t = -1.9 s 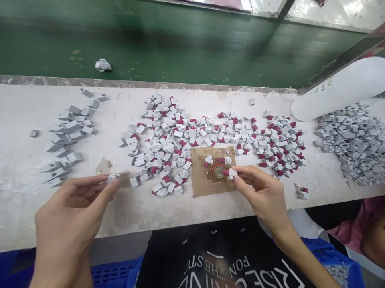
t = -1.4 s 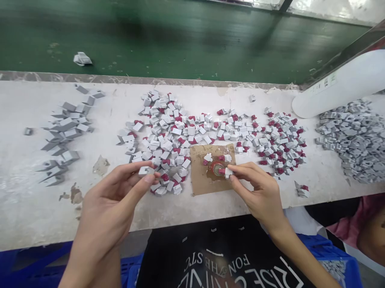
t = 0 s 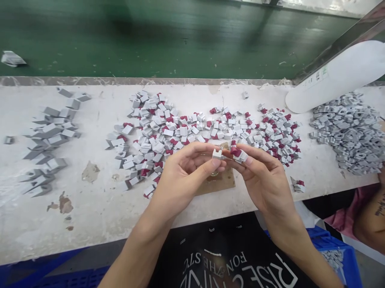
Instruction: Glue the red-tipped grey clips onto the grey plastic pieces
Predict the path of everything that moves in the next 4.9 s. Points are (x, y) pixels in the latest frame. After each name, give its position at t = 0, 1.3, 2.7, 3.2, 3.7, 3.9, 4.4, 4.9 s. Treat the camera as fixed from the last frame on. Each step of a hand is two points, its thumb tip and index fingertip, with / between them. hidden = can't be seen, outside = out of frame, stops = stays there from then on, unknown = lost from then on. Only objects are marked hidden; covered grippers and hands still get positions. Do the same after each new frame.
grey plastic piece: (217, 153) (233, 131) (100, 45) stops
red-tipped grey clip: (239, 154) (230, 144) (104, 41) stops
grey plastic piece: hidden hidden hidden (95, 170) (112, 186) (109, 185) (210, 163) (222, 160)
red-tipped grey clip: hidden hidden hidden (230, 170) (220, 174) (220, 174) (239, 162) (234, 162)
left hand: (226, 158)/(222, 153) (228, 147)/(235, 144) (73, 160)/(69, 150) (89, 173)/(75, 167) (110, 190)/(107, 186) (110, 188)/(101, 184) (211, 169)/(210, 161) (227, 162)/(229, 157)
right hand: (241, 155)/(237, 148) (231, 148)/(224, 139) unknown

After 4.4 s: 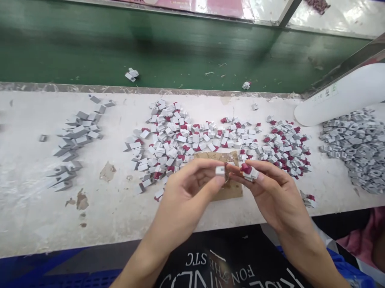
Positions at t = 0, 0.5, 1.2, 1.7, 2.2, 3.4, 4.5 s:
grey plastic piece: (220, 170) (231, 168) (195, 117) (213, 82) (187, 78) (187, 78) hidden
red-tipped grey clip: (250, 171) (244, 170) (199, 117) (216, 81) (191, 76) (191, 76) hidden
white squeeze bottle: (343, 94) (343, 94) (343, 94) (343, 94) outside (266, 228) (266, 224)
assembled grey and red part: (246, 86) (246, 86) (246, 86) (295, 76) (179, 115) stops
left hand: (225, 175)/(225, 168) (240, 170)/(242, 165) (206, 113)/(204, 109) (218, 76)/(214, 76) (309, 104)/(314, 82) (281, 248)/(254, 212) (263, 229)/(256, 209)
right hand: (252, 171)/(245, 165) (248, 170)/(245, 163) (227, 98)/(216, 94) (282, 79)/(273, 88) (324, 102)/(338, 94) (273, 254)/(260, 213) (267, 254)/(262, 220)

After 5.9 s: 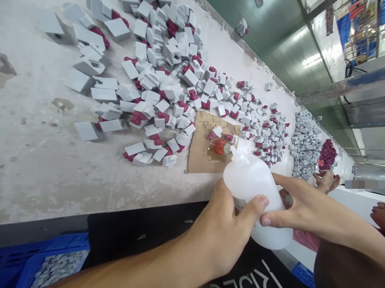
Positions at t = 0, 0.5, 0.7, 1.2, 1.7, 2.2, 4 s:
white squeeze bottle: (257, 198) (258, 199) (258, 199) (259, 200) (258, 198) (271, 187) (328, 105)
assembled grey and red part: (242, 27) (242, 27) (242, 27) (242, 27) (242, 27) (242, 27) outside
left hand: (270, 199)/(254, 185) (269, 195)/(251, 177) (268, 198)/(247, 176) (269, 197)/(251, 176) (270, 195)/(249, 178) (291, 211)/(259, 183) outside
right hand: (258, 217)/(254, 194) (256, 219)/(251, 193) (258, 221)/(252, 194) (259, 221)/(252, 195) (259, 221)/(253, 194) (268, 221)/(261, 175) (261, 41)/(264, 44)

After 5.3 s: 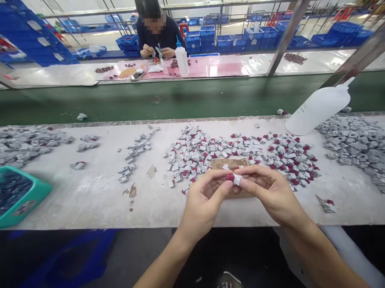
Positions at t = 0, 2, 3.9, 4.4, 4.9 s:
grey plastic piece: hidden (195, 168) (188, 112) (178, 114) (178, 114)
red-tipped grey clip: hidden (244, 171) (190, 111) (181, 113) (181, 113)
grey plastic piece: hidden hidden hidden (129, 147) (178, 154)
red-tipped grey clip: hidden hidden (227, 126) (231, 145) (237, 170)
left hand: (235, 180)/(236, 175) (201, 180)/(196, 174) (192, 115)/(191, 112) (136, 148)/(135, 147) (177, 166)/(173, 158)
right hand: (234, 181)/(231, 173) (247, 172)/(246, 167) (232, 130)/(231, 130) unknown

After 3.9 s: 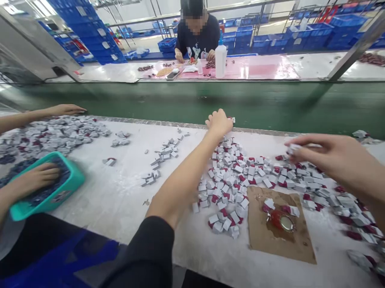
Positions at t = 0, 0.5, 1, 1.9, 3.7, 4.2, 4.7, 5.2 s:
grey plastic piece: (232, 121) (170, 120) stops
red-tipped grey clip: (233, 119) (173, 119) stops
grey plastic piece: hidden (164, 156) (234, 189) (317, 229) (257, 122) (248, 129) stops
red-tipped grey clip: (293, 150) (303, 183) (319, 233) (326, 237) (259, 120) (252, 128) stops
grey plastic piece: hidden hidden hidden hidden hidden hidden (176, 155) (188, 181)
red-tipped grey clip: hidden hidden hidden hidden (284, 134) (301, 173) (327, 232) (311, 229)
left hand: (230, 122)/(228, 118) (168, 153)/(166, 152) (213, 190)/(209, 177) (294, 222)/(288, 213) (259, 120)/(252, 118) (187, 157)/(196, 149) (180, 153)/(181, 156) (191, 182)/(184, 180)

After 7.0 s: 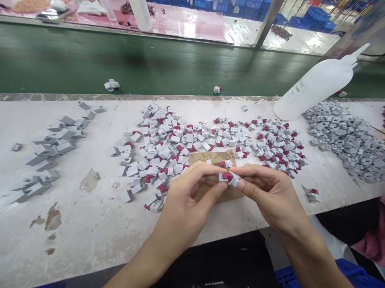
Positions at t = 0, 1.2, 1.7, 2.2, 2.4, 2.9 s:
grey plastic piece: (223, 177) (184, 84) (152, 82) stops
red-tipped grey clip: (232, 179) (186, 82) (158, 79) stops
grey plastic piece: hidden hidden hidden (105, 166) (104, 170) (96, 169)
red-tipped grey clip: hidden (236, 145) (242, 165) (248, 185) (237, 179) (226, 179)
left hand: (227, 181)/(233, 178) (189, 94)/(187, 91) (60, 142)/(57, 138) (104, 167)/(102, 167) (103, 172)/(101, 170) (102, 170)/(99, 168)
right hand: (229, 181)/(230, 171) (231, 136)/(231, 135) unknown

